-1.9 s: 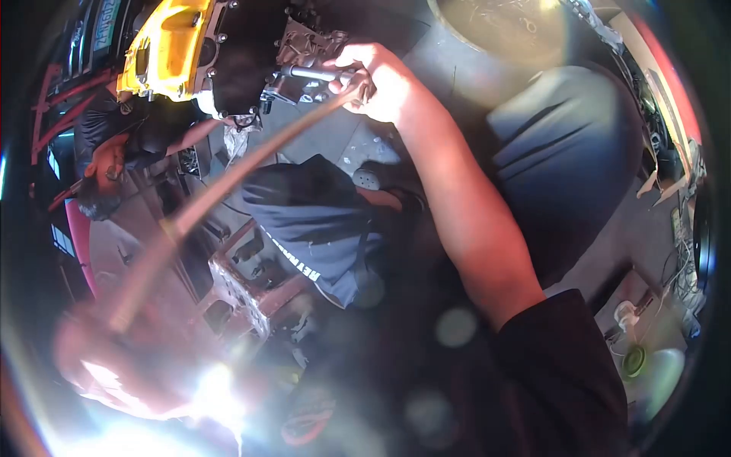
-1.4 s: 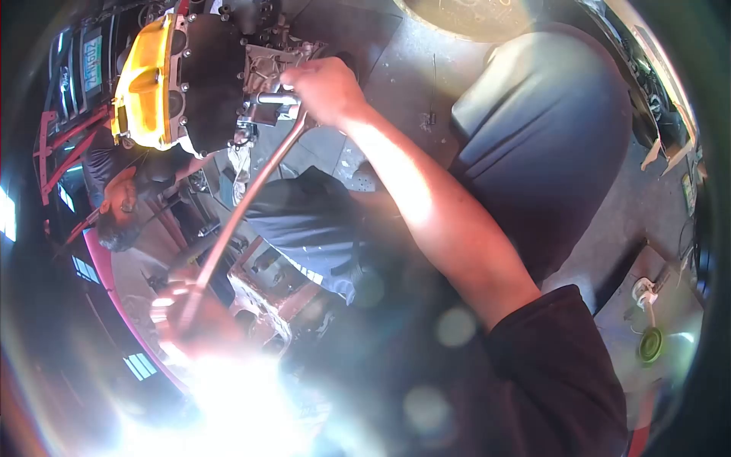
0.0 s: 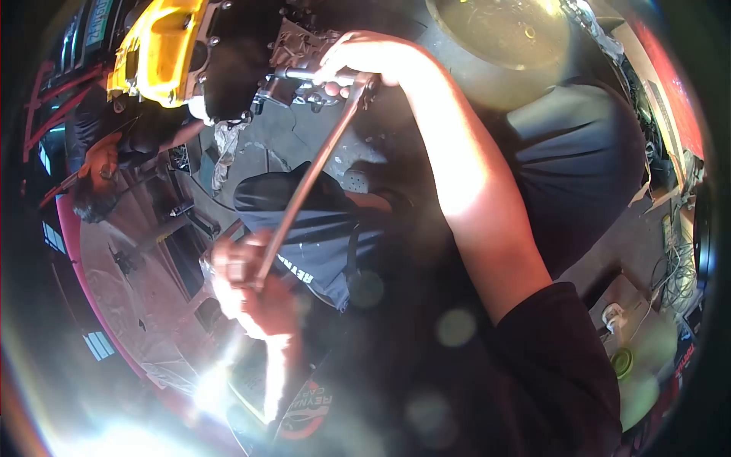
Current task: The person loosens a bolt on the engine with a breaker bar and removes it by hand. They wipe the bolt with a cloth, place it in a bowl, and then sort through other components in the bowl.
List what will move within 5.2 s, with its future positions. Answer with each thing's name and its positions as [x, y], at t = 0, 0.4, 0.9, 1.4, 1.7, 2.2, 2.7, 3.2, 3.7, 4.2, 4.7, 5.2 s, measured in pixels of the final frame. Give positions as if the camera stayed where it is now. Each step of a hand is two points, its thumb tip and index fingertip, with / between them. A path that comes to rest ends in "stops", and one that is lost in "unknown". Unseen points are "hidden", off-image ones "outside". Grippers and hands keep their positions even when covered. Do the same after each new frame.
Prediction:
long steel breaker bar with socket extension: [308, 183] [342, 17] [312, 200] [222, 61] [306, 200] [248, 164] [280, 213] [311, 215] [281, 211] [263, 210] [321, 206] [293, 232]
right hand: [319, 77]/[321, 85] [367, 47]/[346, 46] [352, 40]/[345, 60] [362, 42]/[345, 47] [336, 41]/[332, 53] [357, 37]/[353, 46] [355, 35]/[346, 46] [360, 36]/[353, 43] [344, 44]/[340, 48] [348, 42]/[346, 51] [329, 54]/[330, 67] [345, 43]/[347, 58]

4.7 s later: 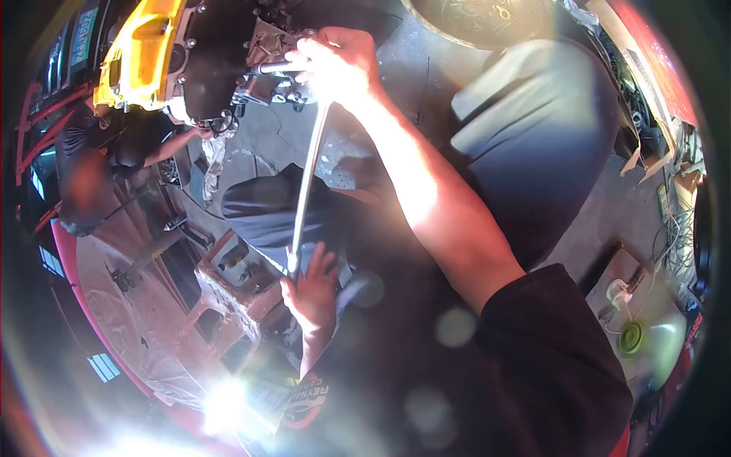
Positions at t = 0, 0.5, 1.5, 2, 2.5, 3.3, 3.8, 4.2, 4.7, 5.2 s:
long steel breaker bar with socket extension: [304, 197] [274, 220] [258, 222] [284, 211] [270, 230] [261, 231] [274, 213] [290, 209] [282, 229] [284, 231]
left hand: [276, 281]/[292, 248] [235, 340]/[249, 314] [209, 346]/[227, 329] [245, 330]/[243, 290] [228, 327]/[250, 329] [213, 327]/[236, 334] [235, 309]/[248, 285] [266, 290]/[275, 266] [252, 320]/[271, 315] [254, 308]/[262, 292]
right hand: [300, 46]/[303, 58] [315, 34]/[319, 48] [319, 37]/[319, 50] [315, 37]/[313, 48] [314, 37]/[319, 49] [315, 40]/[318, 50] [310, 39]/[310, 54] [306, 45]/[308, 59] [313, 41]/[319, 51] [306, 56]/[303, 56]

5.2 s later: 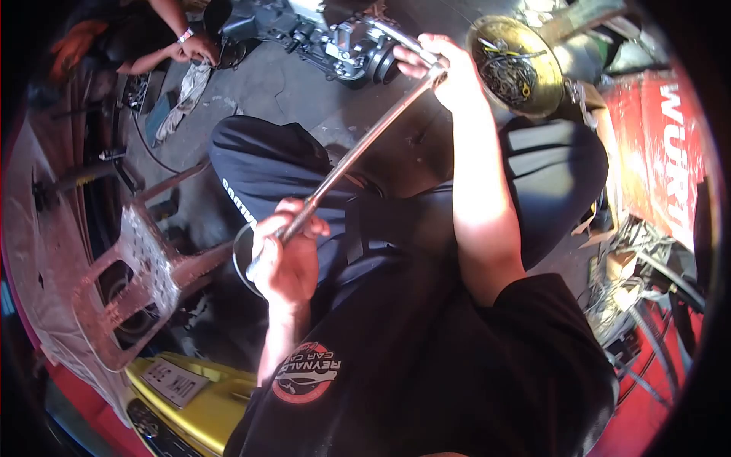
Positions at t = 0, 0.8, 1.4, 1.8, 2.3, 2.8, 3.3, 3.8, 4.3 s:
long steel breaker bar with socket extension: [345, 165] [363, 177] [403, 97] [466, 30] [356, 154] outside [432, 74] [488, 23] [488, 6]
left hand: [270, 244]/[291, 225] [314, 225]/[324, 205] [364, 149]/[360, 131] outside [302, 185]/[311, 162] outside [351, 159]/[327, 126] [354, 156]/[346, 139] [359, 158]/[352, 145]
right hand: [433, 39]/[424, 37] [437, 81]/[425, 72] [428, 62]/[411, 60] [426, 65]/[410, 67] [424, 57]/[413, 59] [442, 32]/[437, 29] [400, 56]/[421, 81] [453, 20]/[454, 46] [460, 6]/[468, 23]

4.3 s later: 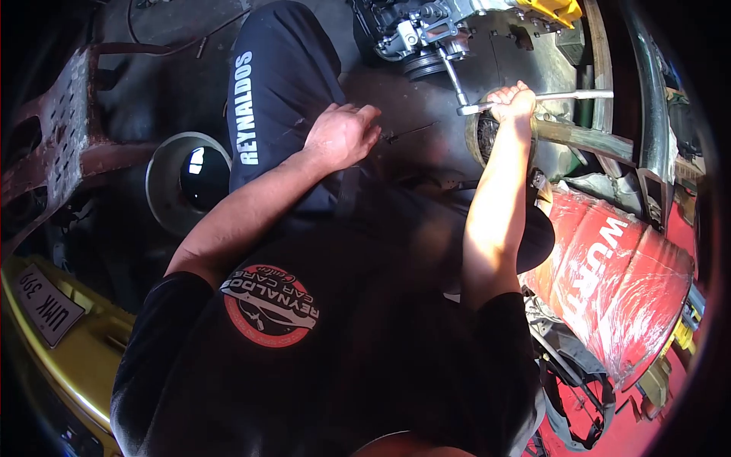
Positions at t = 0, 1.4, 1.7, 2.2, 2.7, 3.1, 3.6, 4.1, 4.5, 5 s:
long steel breaker bar with socket extension: [543, 97] [546, 97] [539, 105] [546, 91] [535, 132] [533, 139] [535, 116] [501, 103] [525, 104] [533, 98]
left hand: [376, 129]/[375, 114] [379, 133]/[380, 118] [380, 134]/[378, 120] [403, 137]/[403, 102] [420, 108]/[409, 105] [473, 112]/[469, 117] [456, 86]/[454, 91] [460, 83]/[459, 84] [461, 84]/[459, 84] [456, 80]/[458, 84]
right hand: [522, 80]/[520, 95] [521, 78]/[519, 92] [520, 87]/[511, 98] [514, 74]/[500, 85] [516, 98]/[502, 119] [536, 118]/[523, 137] [525, 95]/[513, 114] [503, 84]/[494, 102] [511, 86]/[513, 101] [518, 85]/[511, 95]

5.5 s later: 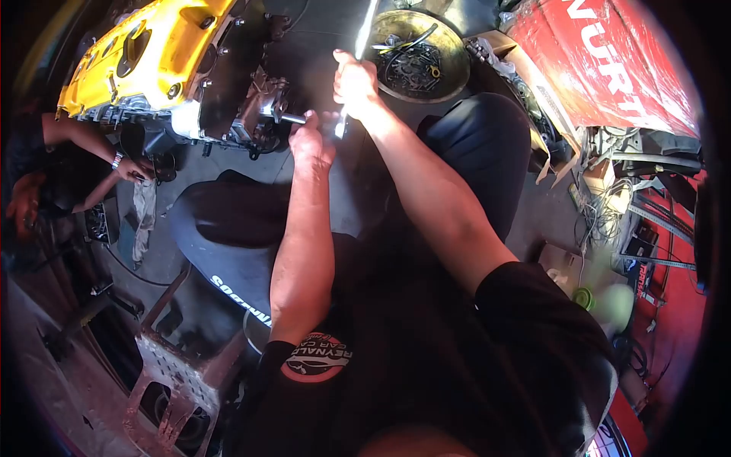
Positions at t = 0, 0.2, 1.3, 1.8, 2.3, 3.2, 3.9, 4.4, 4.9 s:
long steel breaker bar with socket extension: [361, 43] [297, 79] [278, 109] [267, 130] [342, 121] [318, 198] [360, 145] [358, 12] [321, 198]
left hand: [310, 109]/[314, 110] [325, 113]/[317, 107] unknown
right hand: [335, 54]/[345, 71] [303, 95]/[309, 103] unknown

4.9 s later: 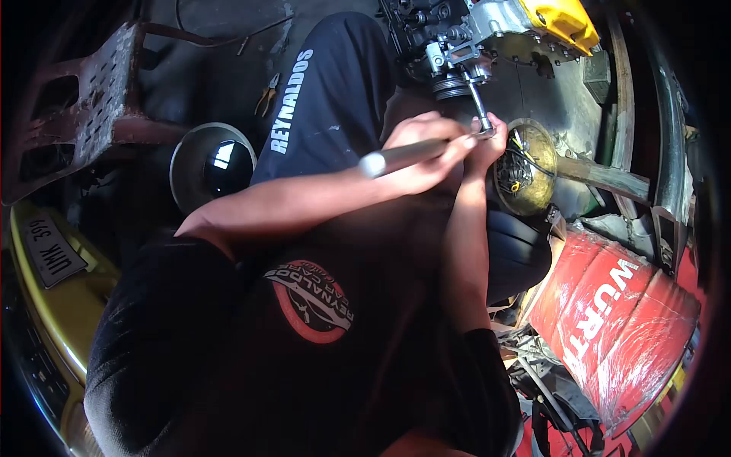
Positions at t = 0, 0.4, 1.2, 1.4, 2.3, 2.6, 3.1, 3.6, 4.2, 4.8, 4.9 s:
long steel breaker bar with socket extension: [440, 146] [573, 138] [570, 139] [504, 179] [414, 148] [541, 142] [411, 162] [577, 131] [542, 135] [452, 148] [410, 161]
left hand: [479, 147]/[473, 148] [581, 155]/[575, 145] [571, 153]/[568, 143] [519, 191]/[508, 182] [451, 137]/[451, 150] [539, 146]/[534, 144] [433, 169]/[438, 161] [575, 151]/[568, 141] [527, 151]/[523, 148] [476, 142]/[467, 150] [446, 151]/[441, 159]
right hand: [481, 119]/[488, 115] [483, 123]/[489, 119] [483, 118]/[489, 116] [487, 132]/[493, 130] [481, 118]/[492, 118] [472, 120]/[478, 120] [474, 120]/[486, 115] [473, 120]/[480, 117] [472, 121]/[479, 117] [475, 118]/[486, 114] [474, 118]/[485, 114]

